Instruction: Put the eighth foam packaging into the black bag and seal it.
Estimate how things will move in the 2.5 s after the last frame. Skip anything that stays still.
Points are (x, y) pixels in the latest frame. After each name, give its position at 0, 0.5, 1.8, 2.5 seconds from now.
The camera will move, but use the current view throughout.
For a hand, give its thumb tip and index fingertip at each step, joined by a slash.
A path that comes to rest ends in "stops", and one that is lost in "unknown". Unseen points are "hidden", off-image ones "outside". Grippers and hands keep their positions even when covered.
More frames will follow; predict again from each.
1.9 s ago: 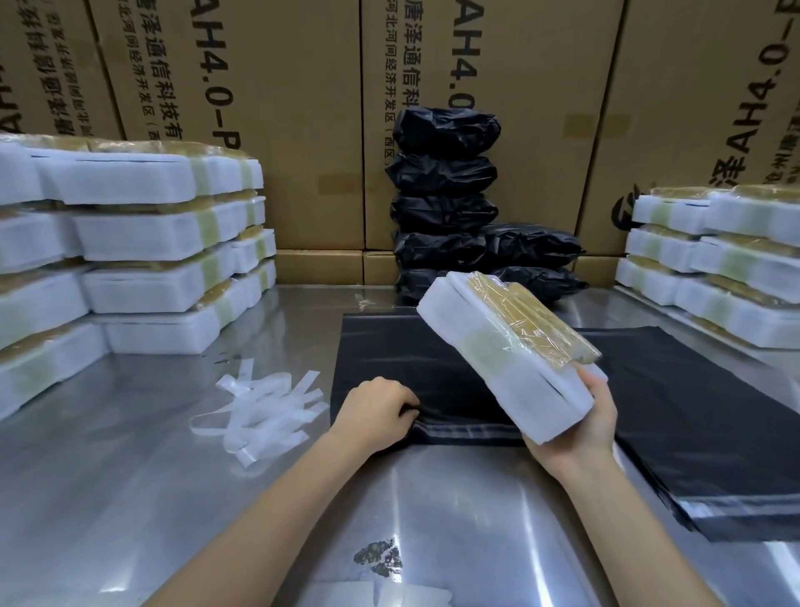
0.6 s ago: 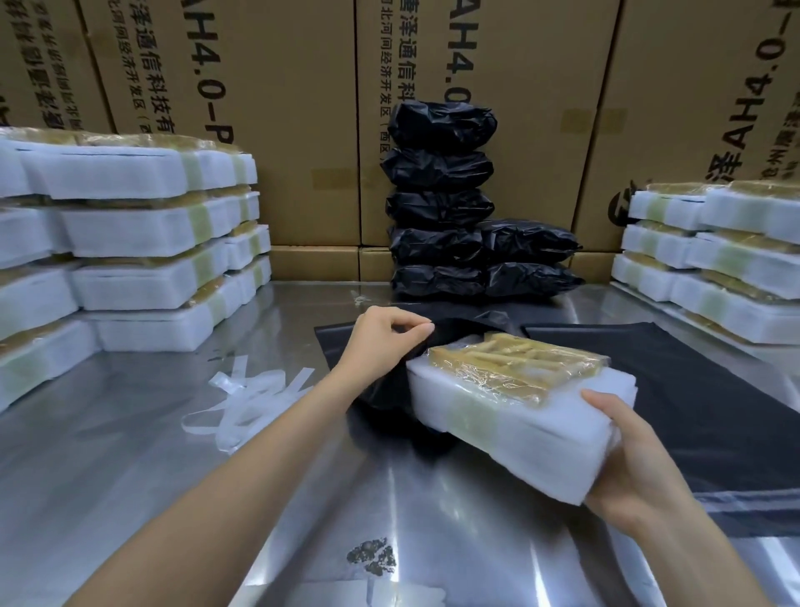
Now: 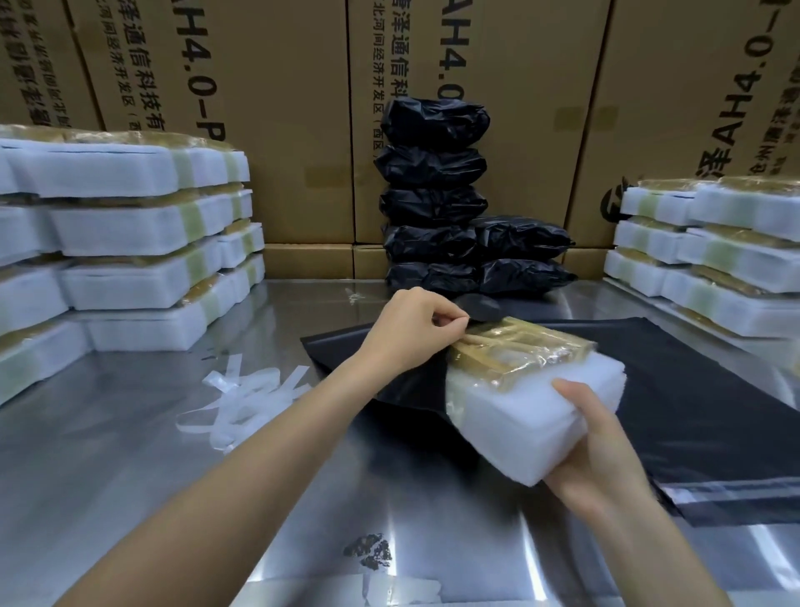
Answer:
white foam package with gold pouch: (531, 394) (503, 403) (521, 399) (506, 412)
black plastic mailer bag: (406, 382) (356, 352) (479, 316) (423, 328)
left hand: (459, 316)/(468, 316) (471, 324)/(467, 335) (464, 351)/(484, 342) (544, 317)/(554, 317)
right hand: (547, 379)/(534, 363) (519, 392)/(501, 378) (515, 389)/(510, 370) (488, 392)/(515, 384)

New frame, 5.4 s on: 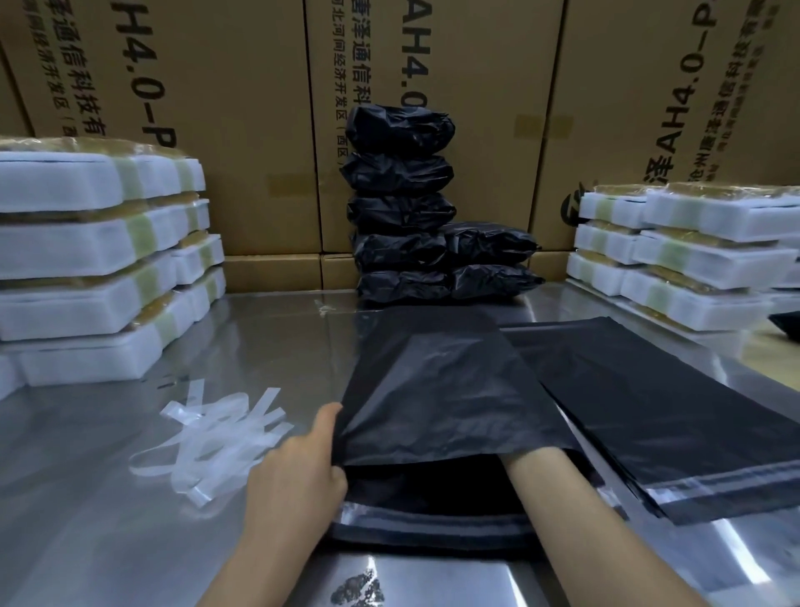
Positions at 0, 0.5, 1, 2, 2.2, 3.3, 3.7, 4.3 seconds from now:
black plastic mailer bag: (444, 407) (430, 388) (436, 390) (450, 395) (446, 380) (435, 383) (435, 378) (439, 368)
left hand: (324, 454)/(338, 389) (322, 426)/(334, 376) (340, 435)/(339, 387) (396, 433)/(413, 381) (447, 411)/(438, 357) (414, 387)/(417, 366) (392, 400)/(395, 378) (344, 402)/(361, 377)

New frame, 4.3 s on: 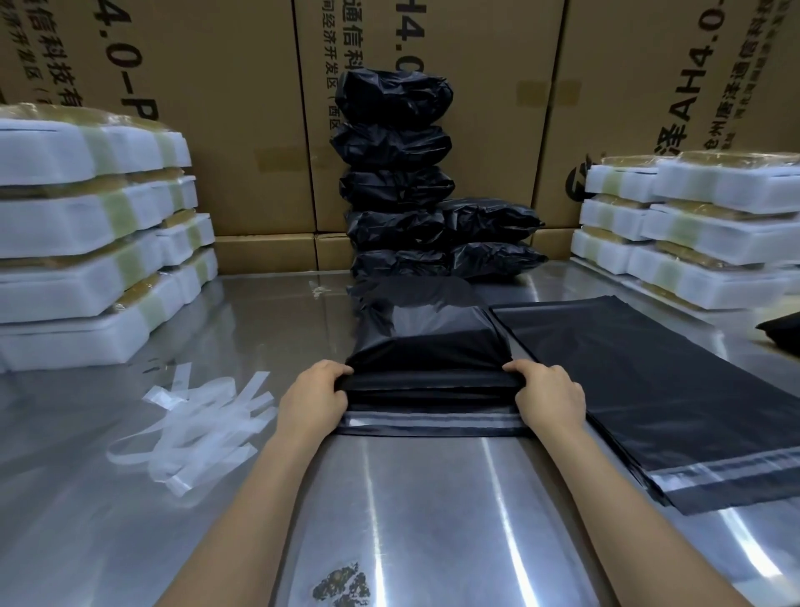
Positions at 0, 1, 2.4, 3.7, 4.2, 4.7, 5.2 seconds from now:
white adhesive liner strip: (431, 421) (431, 421) (431, 421) (416, 418) (480, 436) (500, 440) (584, 409)
left hand: (332, 386)/(349, 361) (429, 369)/(427, 334) (333, 389)/(328, 375) (336, 433)/(328, 438) (338, 433)/(332, 442) (338, 434)/(330, 445) (338, 436)/(329, 448)
right hand: (536, 388)/(509, 358) (458, 349)/(448, 337) (488, 364)/(486, 354) (432, 379)/(425, 377) (479, 389)/(490, 406) (476, 416)/(526, 441) (599, 360)/(616, 383)

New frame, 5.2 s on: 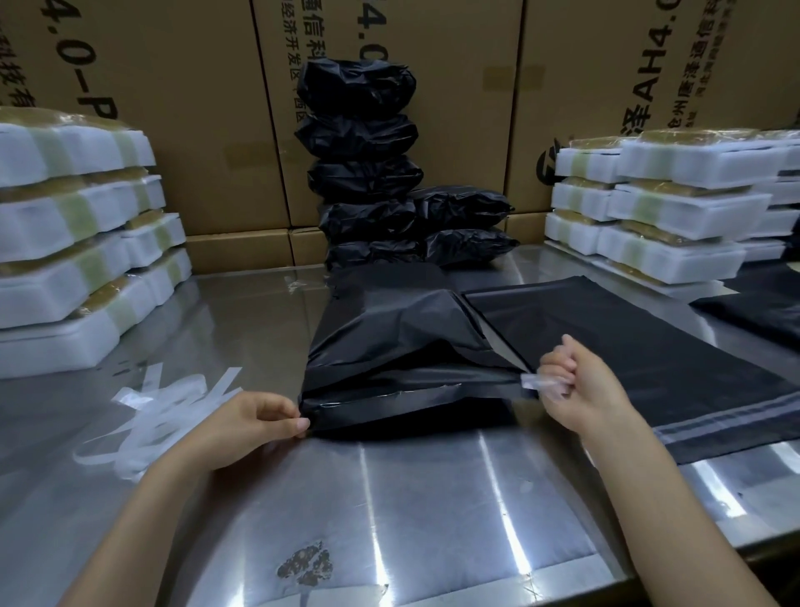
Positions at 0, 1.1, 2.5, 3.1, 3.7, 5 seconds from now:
black plastic mailer bag: (400, 348) (413, 326) (402, 352) (404, 358) (402, 345) (423, 352)
white adhesive liner strip: (540, 382) (341, 353) (242, 362) stops
left hand: (309, 423)/(301, 435) (340, 358)/(370, 342) (328, 367)/(357, 340) (296, 318)/(326, 346) (283, 301)/(305, 348) (347, 339)/(353, 344)
right hand: (561, 336)/(574, 356) (344, 362)/(311, 378) (483, 366)/(461, 346) (500, 326)/(487, 338) (503, 290)/(506, 290) (463, 317)/(484, 329)

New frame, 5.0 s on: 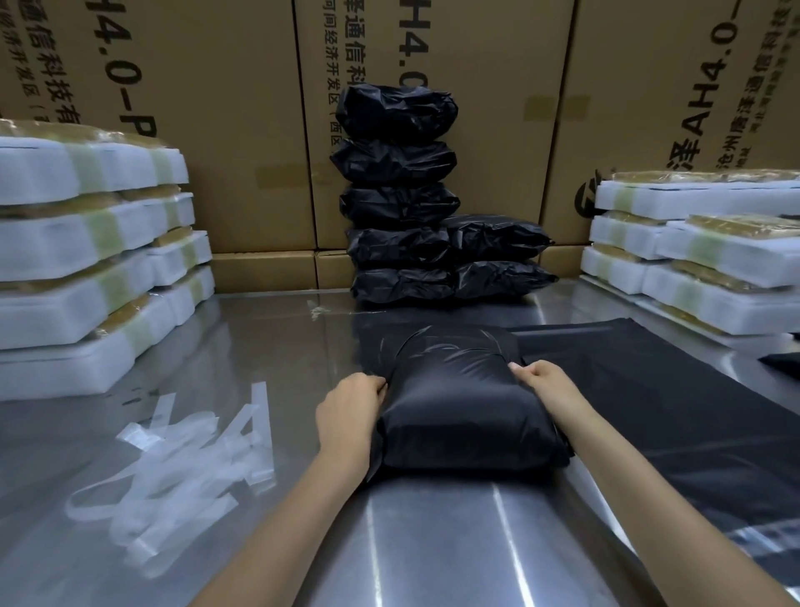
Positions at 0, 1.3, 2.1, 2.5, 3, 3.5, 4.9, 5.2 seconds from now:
black plastic mailer bag: (460, 403) (453, 418) (460, 426) (462, 426) (451, 430) (437, 402) (507, 186) (503, 198)
left hand: (376, 383)/(381, 387) (409, 322)/(386, 316) (399, 337)/(383, 335) (394, 342)/(395, 342) (413, 335)/(407, 354) (371, 319)/(374, 331) (428, 339)/(428, 336) (433, 342)/(431, 340)
right hand: (506, 364)/(532, 382) (463, 337)/(487, 322) (467, 340)/(477, 329) (468, 345)/(474, 335) (463, 348)/(471, 334) (434, 316)/(461, 288) (525, 204)/(504, 165) (495, 220)/(503, 181)

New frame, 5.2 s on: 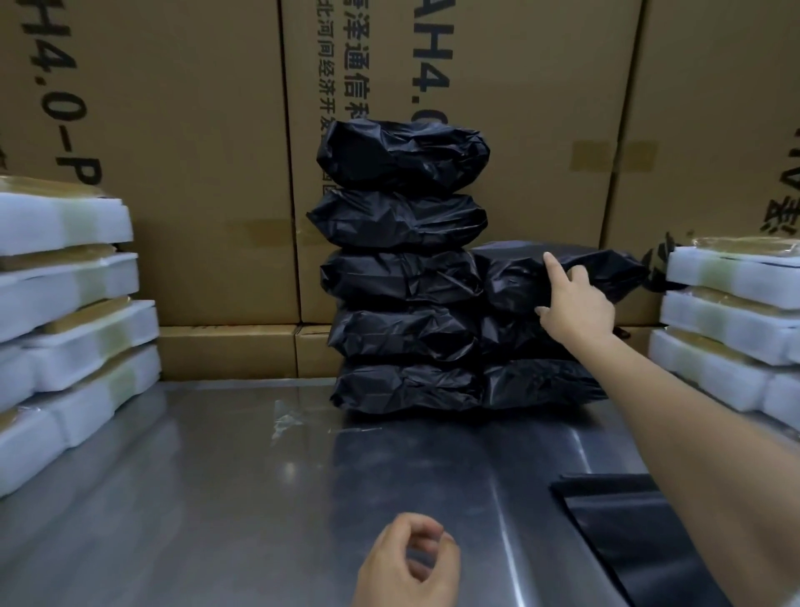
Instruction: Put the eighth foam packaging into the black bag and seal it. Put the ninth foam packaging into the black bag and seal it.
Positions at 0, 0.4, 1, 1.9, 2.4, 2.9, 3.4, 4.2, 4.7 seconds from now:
black plastic mailer bag: (638, 538) (638, 538) (638, 538) hidden hidden outside outside outside outside
white foam package with gold pouch: (40, 221) (40, 221) (40, 221) (40, 221) (40, 221) (40, 221) (40, 221) outside outside
left hand: (451, 539)/(448, 546) (452, 536)/(448, 547) (440, 518)/(440, 519) outside outside outside outside outside outside
right hand: (540, 303)/(552, 249) (506, 309)/(501, 271) (495, 445)/(502, 397) outside outside outside outside outside outside

